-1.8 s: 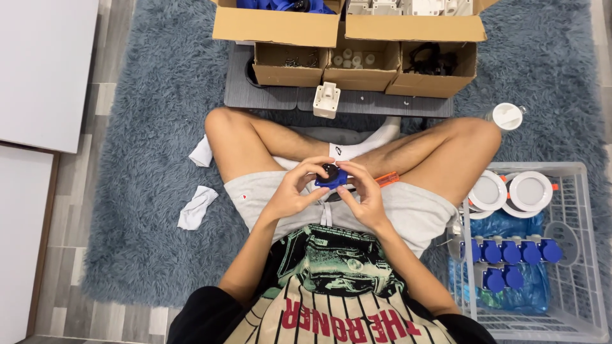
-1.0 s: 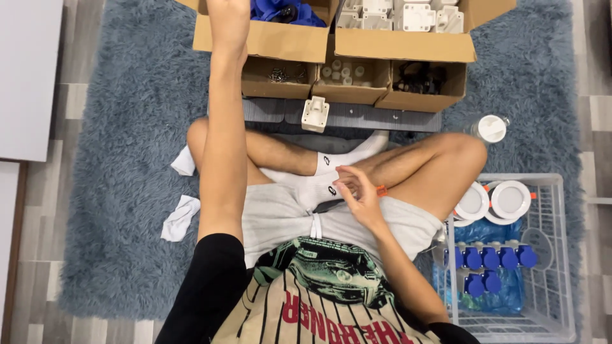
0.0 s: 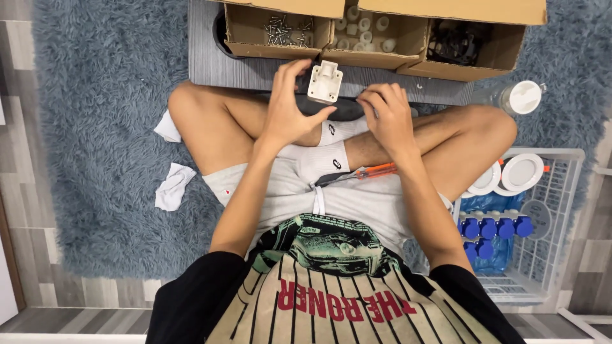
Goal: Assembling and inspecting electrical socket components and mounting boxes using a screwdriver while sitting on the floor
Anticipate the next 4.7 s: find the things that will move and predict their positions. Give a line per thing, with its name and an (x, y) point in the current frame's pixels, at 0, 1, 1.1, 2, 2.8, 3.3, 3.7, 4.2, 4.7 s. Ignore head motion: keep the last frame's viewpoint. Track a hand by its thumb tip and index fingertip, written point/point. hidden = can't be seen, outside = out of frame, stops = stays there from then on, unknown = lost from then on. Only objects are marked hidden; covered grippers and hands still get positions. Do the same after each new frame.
white plastic mounting box: (324, 83) (325, 95) stops
left hand: (330, 108)/(307, 62) (333, 114)/(319, 75) stops
right hand: (361, 101)/(361, 97) (323, 94)/(318, 87) stops

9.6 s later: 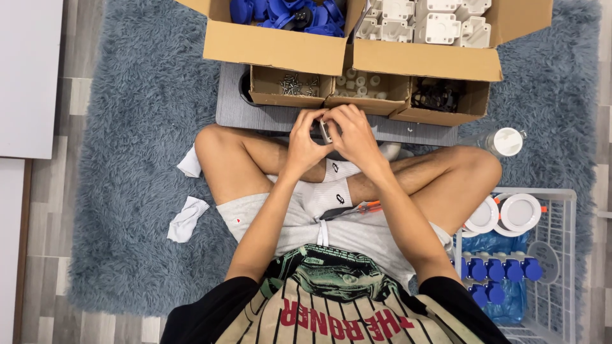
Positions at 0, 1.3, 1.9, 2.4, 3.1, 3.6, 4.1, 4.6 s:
left hand: (343, 141)/(327, 111) (338, 149)/(328, 116) (336, 153)/(323, 120) (337, 153)/(326, 121) (338, 149)/(322, 117) (336, 148)/(321, 115) (341, 148)/(331, 116) (346, 149)/(332, 119)
right hand: (330, 122)/(325, 121) (347, 123)/(340, 116) (346, 133)/(342, 129) (348, 136)/(344, 131) (360, 183)/(357, 184) (388, 302)/(390, 306) (374, 273)/(371, 274) (345, 135)/(342, 132)

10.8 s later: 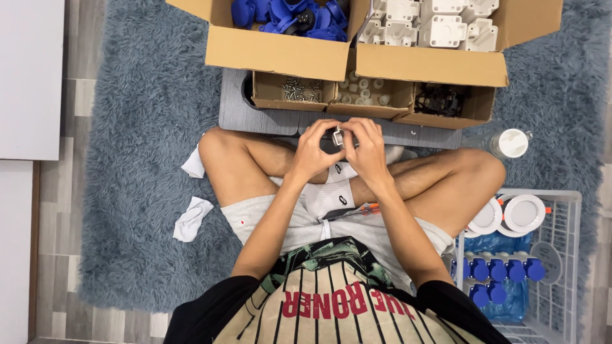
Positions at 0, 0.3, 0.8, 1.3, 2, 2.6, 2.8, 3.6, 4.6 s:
right hand: (346, 130)/(340, 128) (346, 131)/(339, 129) (345, 131)/(339, 129) (346, 131)/(341, 129) (347, 131)/(341, 129) (379, 128)/(372, 122) (377, 129)/(372, 124) (372, 130)/(370, 125) (356, 141)/(351, 140)

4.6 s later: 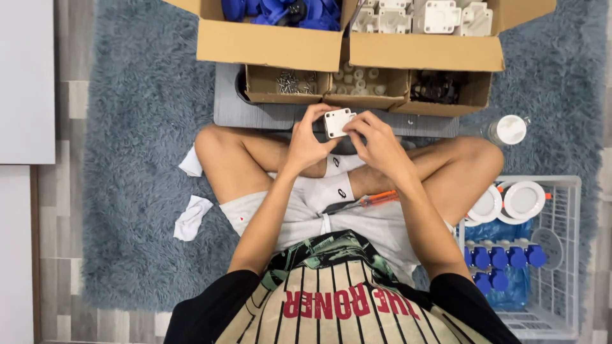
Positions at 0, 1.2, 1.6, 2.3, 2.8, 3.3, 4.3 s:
white plastic mounting box: (339, 123) (338, 123) (338, 123) (338, 122) (338, 123) (338, 124) (329, 158)
left hand: (341, 142)/(332, 109) (341, 141)/(332, 113) (341, 140)/(332, 113) (341, 140)/(332, 113) (341, 140)/(332, 113) (341, 140)/(332, 113) (326, 159)/(325, 136)
right hand: (352, 133)/(346, 133) (352, 132)/(346, 132) (351, 131)/(347, 131) (350, 130)/(346, 131) (349, 131)/(346, 132) (351, 131)/(348, 133) (371, 123)/(364, 121)

